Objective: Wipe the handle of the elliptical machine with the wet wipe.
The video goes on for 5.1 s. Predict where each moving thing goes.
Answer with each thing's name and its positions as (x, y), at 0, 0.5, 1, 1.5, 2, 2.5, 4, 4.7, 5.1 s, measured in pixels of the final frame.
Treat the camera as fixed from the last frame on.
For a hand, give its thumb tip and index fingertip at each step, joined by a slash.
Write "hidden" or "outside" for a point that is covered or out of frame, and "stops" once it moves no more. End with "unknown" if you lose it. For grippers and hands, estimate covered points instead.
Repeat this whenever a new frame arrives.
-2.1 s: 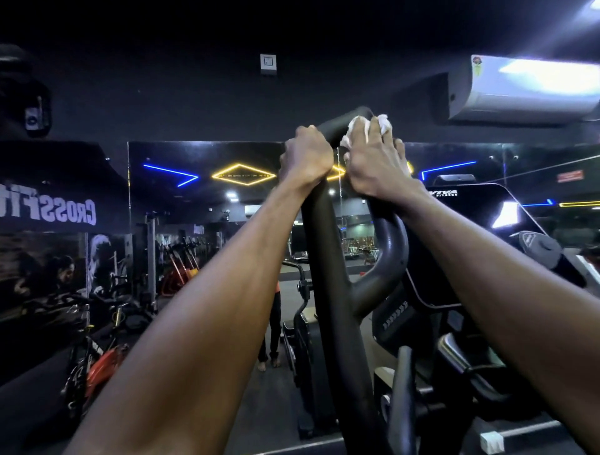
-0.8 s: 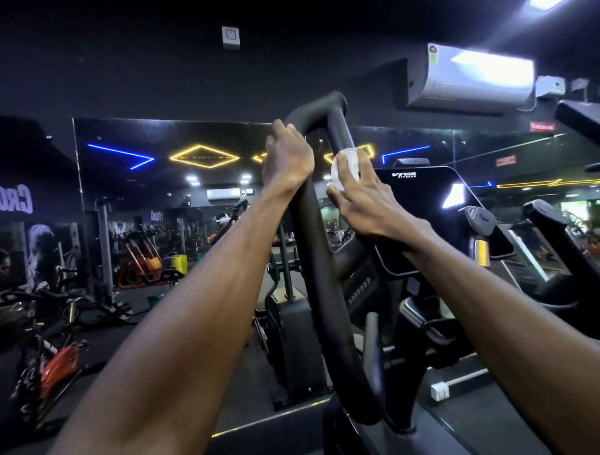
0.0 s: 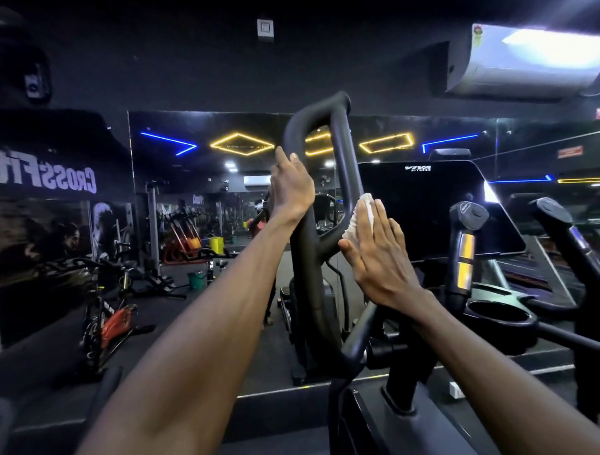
white wet wipe: (361, 216) (340, 216) (321, 210) (301, 205) (309, 192) (304, 156) (326, 111) (308, 146) (325, 106)
left hand: (292, 152)/(277, 145) (290, 154)/(280, 151) (289, 157)/(281, 155) (291, 159)/(282, 156) (289, 156)/(280, 151) (287, 149)/(279, 150) (288, 121)/(285, 129) (285, 119)/(283, 130) (288, 125)/(281, 122)
right hand: (338, 245)/(359, 205) (324, 249)/(332, 228) (290, 214)/(314, 197) (303, 210)/(306, 212) (310, 192)/(306, 205) (294, 156)/(293, 174) (318, 112)/(312, 119) (300, 147)/(290, 159) (332, 115)/(335, 105)

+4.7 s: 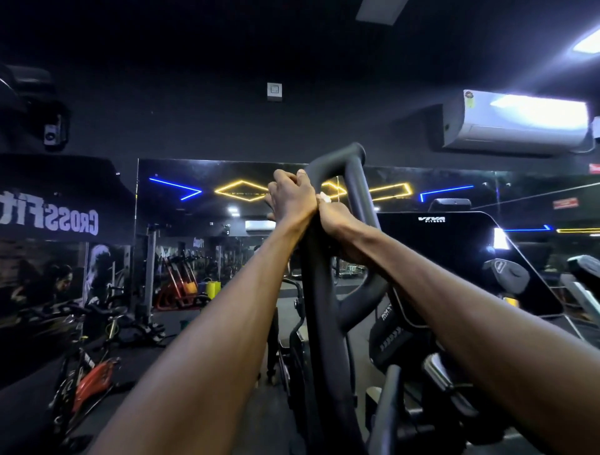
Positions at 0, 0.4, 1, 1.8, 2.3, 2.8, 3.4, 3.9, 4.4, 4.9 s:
white wet wipe: (324, 198) (343, 157) (344, 171) (345, 187) (345, 230) (345, 293) (395, 229) (376, 187) (364, 166) (369, 177)
left hand: (299, 170)/(297, 181) (303, 176)/(295, 173) (302, 172)/(296, 174) (304, 174)/(297, 172) (302, 191)/(299, 181) (302, 200)/(300, 191) (314, 209)/(312, 195) (333, 194)/(323, 171) (329, 194)/(319, 168) (331, 197)/(322, 174)
right hand: (315, 199)/(304, 211) (351, 167)/(354, 157) (353, 200)/(349, 200) (367, 212)/(351, 207) (370, 258)/(359, 247) (340, 288)/(355, 299) (411, 233)/(403, 239) (372, 197)/(370, 201) (360, 170)/(349, 177) (369, 165)/(344, 184)

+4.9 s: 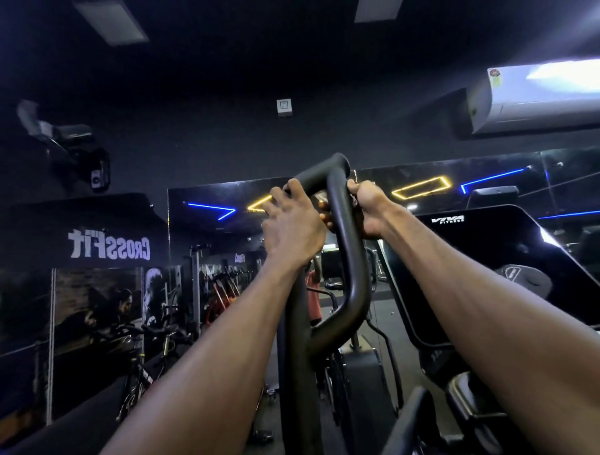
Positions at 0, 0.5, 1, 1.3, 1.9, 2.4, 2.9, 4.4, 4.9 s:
white wet wipe: (353, 186) (336, 190) (343, 249) (347, 270) hidden hidden hidden (268, 224) (300, 190)
left hand: (308, 213)/(297, 190) (305, 213)/(292, 185) (297, 214)/(285, 181) (296, 218)/(290, 192) (300, 238)/(284, 212) (288, 257)/(274, 257) (290, 266)/(276, 266) (268, 219)/(262, 219) (300, 192)/(308, 189)
right hand: (350, 174)/(328, 196) (350, 161)/(322, 188) (358, 214)/(332, 236) (364, 230)/(334, 256) (381, 273)/(340, 283) (354, 313)/(307, 338) (312, 383)/(320, 443) (269, 212)/(270, 221) (335, 202)/(334, 197)

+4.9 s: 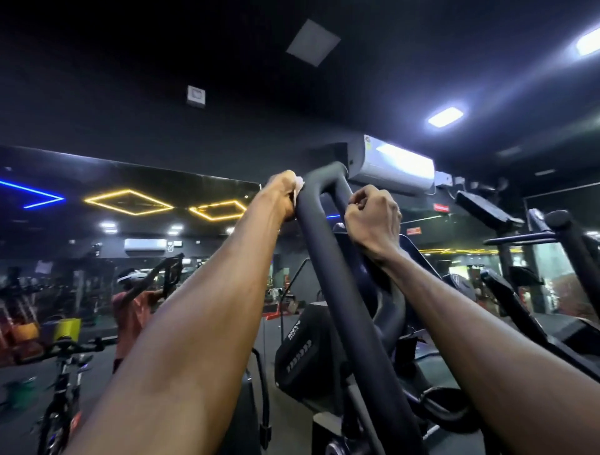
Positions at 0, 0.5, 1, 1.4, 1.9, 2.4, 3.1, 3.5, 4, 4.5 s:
white wet wipe: (298, 187) (306, 172) (313, 182) (319, 190) (326, 199) (332, 239) (361, 288) (377, 321) (404, 374) outside
left hand: (300, 189)/(305, 188) (311, 183)/(322, 188) (314, 169)/(322, 179) (311, 177)/(319, 182) (296, 172)/(309, 189) (295, 217)/(317, 230) (316, 245)/(354, 276) (326, 278)/(363, 306) (340, 353)/(404, 373) (394, 451)/(418, 445)
right hand: (359, 205)/(351, 199) (353, 211)/(352, 201) (354, 212)/(353, 202) (355, 212)/(354, 201) (355, 213)/(359, 202) (358, 225)/(360, 207) (359, 241)/(369, 223) (365, 252)/(376, 227) (377, 274)/(388, 250) (381, 297)/(398, 265)

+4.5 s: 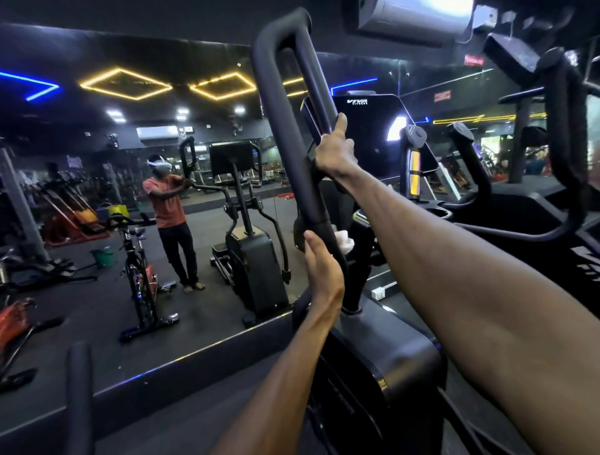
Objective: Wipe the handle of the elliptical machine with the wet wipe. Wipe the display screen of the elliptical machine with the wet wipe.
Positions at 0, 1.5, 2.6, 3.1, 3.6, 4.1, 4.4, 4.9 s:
white wet wipe: (343, 242) outside hidden hidden hidden outside outside outside
left hand: (312, 229)/(336, 232) outside unknown
right hand: (325, 144)/(346, 117) outside unknown

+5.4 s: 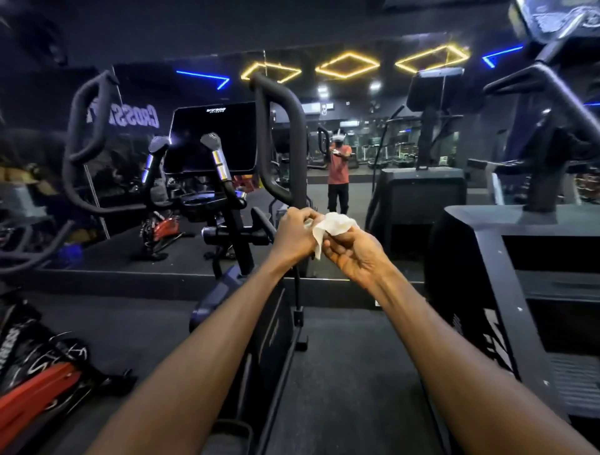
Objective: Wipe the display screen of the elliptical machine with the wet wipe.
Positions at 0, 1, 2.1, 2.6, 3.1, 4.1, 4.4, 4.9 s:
white wet wipe: (330, 228) (301, 172) (299, 142) (298, 113) (293, 92) (259, 73) (260, 89) (259, 108)
left hand: (324, 228)/(322, 223) (274, 166)/(276, 166) (268, 128)/(264, 124) (265, 108)/(258, 117) (253, 93)/(269, 113) (249, 106)/(265, 115) (244, 120)/(260, 124) (236, 129)/(252, 132)
right hand: (334, 240)/(330, 226) (298, 173)/(297, 176) (291, 136)/(297, 143) (288, 103)/(296, 114) (282, 95)/(294, 98) (256, 94)/(259, 75) (259, 112)/(261, 103) (247, 132)/(260, 126)

